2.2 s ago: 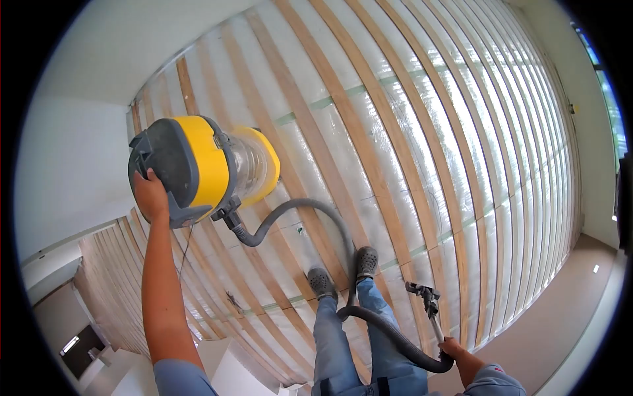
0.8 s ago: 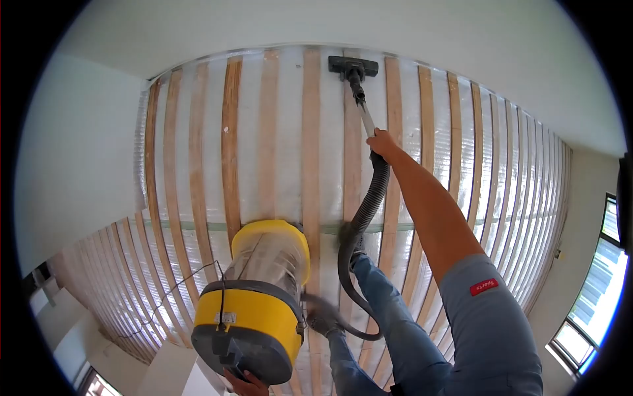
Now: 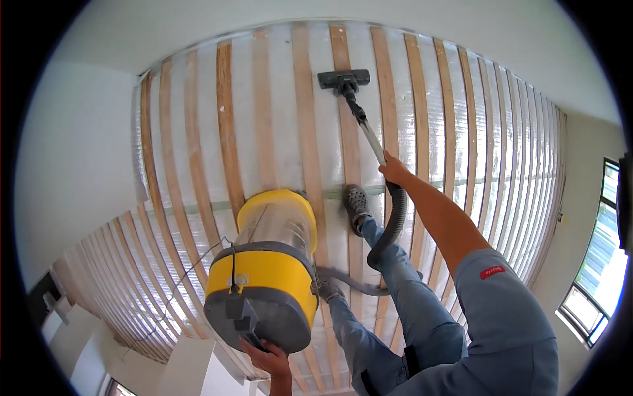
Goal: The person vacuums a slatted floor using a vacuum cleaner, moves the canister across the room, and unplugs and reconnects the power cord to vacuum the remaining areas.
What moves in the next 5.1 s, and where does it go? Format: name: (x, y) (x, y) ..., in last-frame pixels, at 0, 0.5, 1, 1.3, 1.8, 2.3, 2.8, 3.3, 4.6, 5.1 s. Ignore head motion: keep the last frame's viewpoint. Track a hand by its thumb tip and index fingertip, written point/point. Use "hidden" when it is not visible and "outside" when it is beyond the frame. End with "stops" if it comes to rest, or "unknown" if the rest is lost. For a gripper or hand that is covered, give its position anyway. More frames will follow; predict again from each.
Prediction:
yellow and grey vacuum canister: (265, 274) (271, 326) (274, 338) (271, 342) (270, 316) (269, 297) (269, 305) (259, 344) outside outside
vacuum wand with floor nozzle and hose: (372, 141) (369, 249) (373, 292) (380, 298) (372, 201) (387, 210) (384, 235) (371, 282) (368, 360) (362, 362)
left hand: (262, 341)/(241, 336) (263, 345)/(243, 341) (265, 348)/(245, 347) (264, 350)/(244, 348) (262, 345)/(243, 340) (263, 344)/(242, 338) (262, 345)/(243, 339) (264, 350)/(243, 348) outside outside
right hand: (380, 167)/(385, 151) (372, 280)/(381, 263) (376, 317)/(383, 301) (383, 323)/(391, 307) (376, 228)/(382, 213) (397, 235)/(399, 219) (391, 263)/(393, 249) (374, 305)/(380, 291) (367, 371)/(371, 366) (363, 374)/(368, 369)

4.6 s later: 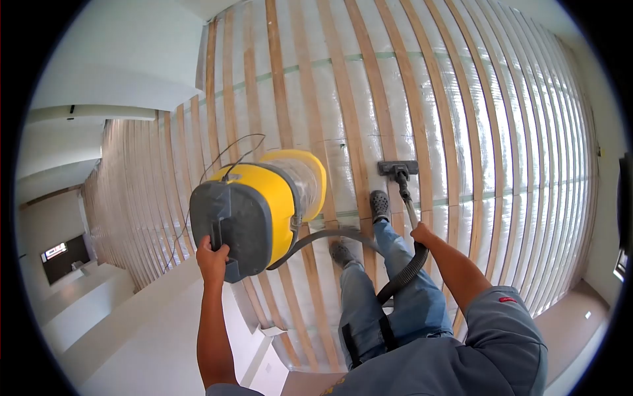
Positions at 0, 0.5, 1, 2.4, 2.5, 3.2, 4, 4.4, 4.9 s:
yellow and grey vacuum canister: (255, 214) (273, 278) (280, 287) (277, 281) (278, 280) (276, 281) (279, 282) (282, 284) (275, 278)
vacuum wand with floor nozzle and hose: (410, 210) (404, 231) (398, 260) (404, 252) (402, 270) (401, 284) (447, 260) (475, 234) (383, 151)
left hand: (226, 245)/(220, 244) (253, 321)/(247, 320) (258, 319)/(250, 319) (257, 318)/(249, 318) (257, 318)/(249, 318) (254, 317)/(244, 318) (253, 320)/(246, 319) (257, 319)/(249, 320) (253, 267)/(254, 269)
right hand: (412, 232)/(417, 229) (407, 256)/(414, 249) (402, 281)/(407, 278) (404, 279)/(412, 262) (400, 294)/(408, 280) (400, 306)/(407, 293) (459, 288)/(461, 270) (465, 252)/(465, 254) (396, 161)/(395, 166)

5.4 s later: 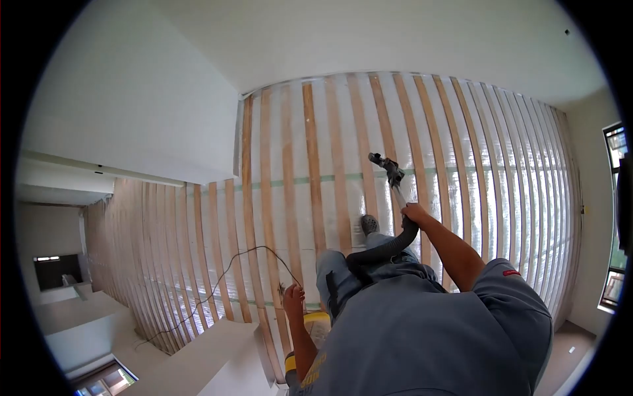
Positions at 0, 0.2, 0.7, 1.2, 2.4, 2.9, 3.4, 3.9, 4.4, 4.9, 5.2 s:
vacuum wand with floor nozzle and hose: (400, 197) (389, 168) (364, 119) (357, 83) (367, 130) (378, 197) (378, 235) (376, 245) (383, 305) (389, 343) (389, 346)
left hand: (296, 287)/(296, 283) (310, 258)/(308, 255) (361, 183)/(356, 179) (367, 110)/(364, 119) (386, 160)/(380, 170) (414, 262)/(415, 268) (433, 283)/(434, 284) (439, 305)/(440, 312) (440, 353)/(440, 355) (455, 370)/(456, 374) (456, 370)/(457, 372)
right hand: (401, 213)/(402, 214) (391, 183)/(392, 186) (368, 136)/(370, 136) (359, 94)/(362, 92) (374, 145)/(378, 141) (388, 200)/(390, 198) (387, 233)/(390, 231) (387, 239)/(390, 236) (392, 298)/(395, 293) (398, 347)/(399, 337) (396, 353)/(399, 344)

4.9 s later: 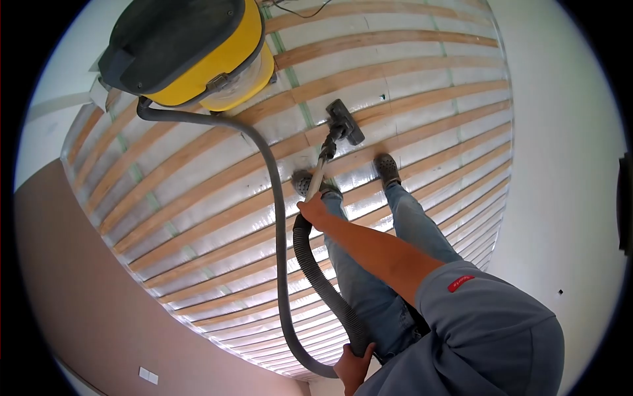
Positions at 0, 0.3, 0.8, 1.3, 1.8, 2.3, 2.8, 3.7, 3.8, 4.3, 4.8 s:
vacuum wand with floor nozzle and hose: (316, 180) (310, 182) (289, 189) (331, 100) (434, 52) (485, 52) (423, 64) (365, 54) (384, 44) (474, 20) (455, 18)
left hand: (375, 344)/(354, 350) (373, 344)/(353, 347) (365, 354)/(346, 352) (373, 318)/(346, 315) (481, 217)/(457, 222) (519, 129)/(500, 107) (434, 181)/(401, 152) (265, 269)/(246, 206) (269, 224)/(256, 163) (462, 43)/(438, 26) (494, 41)/(468, 26)
right hand: (299, 206)/(315, 194) (294, 209)/(308, 203) (285, 210)/(285, 213) (309, 132)/(313, 131) (417, 69)/(419, 71) (460, 63)/(458, 69) (392, 81)/(403, 88) (358, 73)/(351, 80) (387, 55)/(380, 61) (467, 27)/(462, 31) (430, 26)/(432, 36)

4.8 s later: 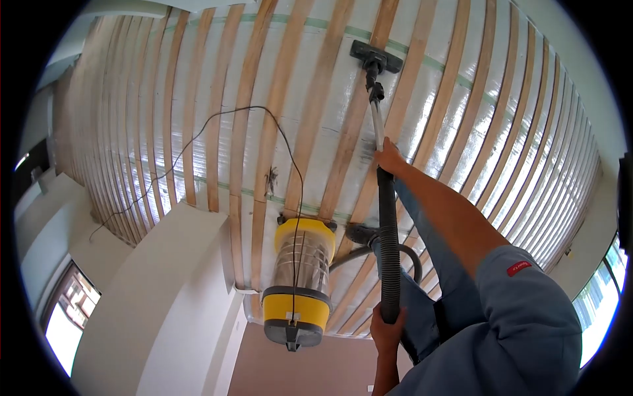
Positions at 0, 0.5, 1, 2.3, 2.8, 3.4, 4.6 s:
vacuum wand with floor nozzle and hose: (378, 126) (350, 223) (341, 291) (453, 29) outside outside outside
left hand: (404, 310)/(385, 303) (375, 360)/(363, 356) (366, 375)/(354, 370) (425, 165)/(400, 145) (445, 19)/(425, 11) outside outside
right hand: (373, 154)/(384, 142) (346, 245)/(362, 226) (341, 305)/(352, 290) (438, 58)/(445, 59) outside outside outside

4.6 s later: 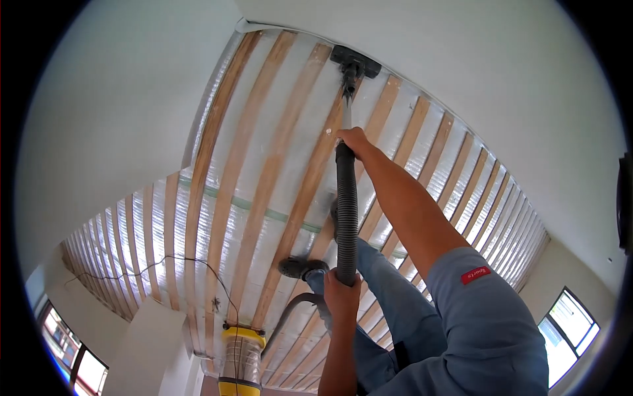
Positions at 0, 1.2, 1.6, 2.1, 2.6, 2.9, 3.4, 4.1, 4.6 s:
vacuum wand with floor nozzle and hose: (348, 115) (272, 276) (245, 216) (282, 90) (266, 105) (238, 177) (217, 312) (202, 348) (190, 227)
left hand: (358, 277)/(339, 272) (284, 390)/(274, 385) (256, 345)/(246, 338) (272, 255)/(260, 244) (263, 275)/(248, 260) (254, 327)/(239, 313) outside/(238, 391) outside (207, 348)/(196, 343)
right hand: (337, 135)/(341, 140) (276, 289)/(280, 283) (246, 234)/(254, 227) (289, 117)/(294, 118) (279, 130)/(283, 132) (259, 191)/(262, 192) (237, 310)/(242, 305) (216, 352)/(218, 356) (207, 234)/(214, 232)

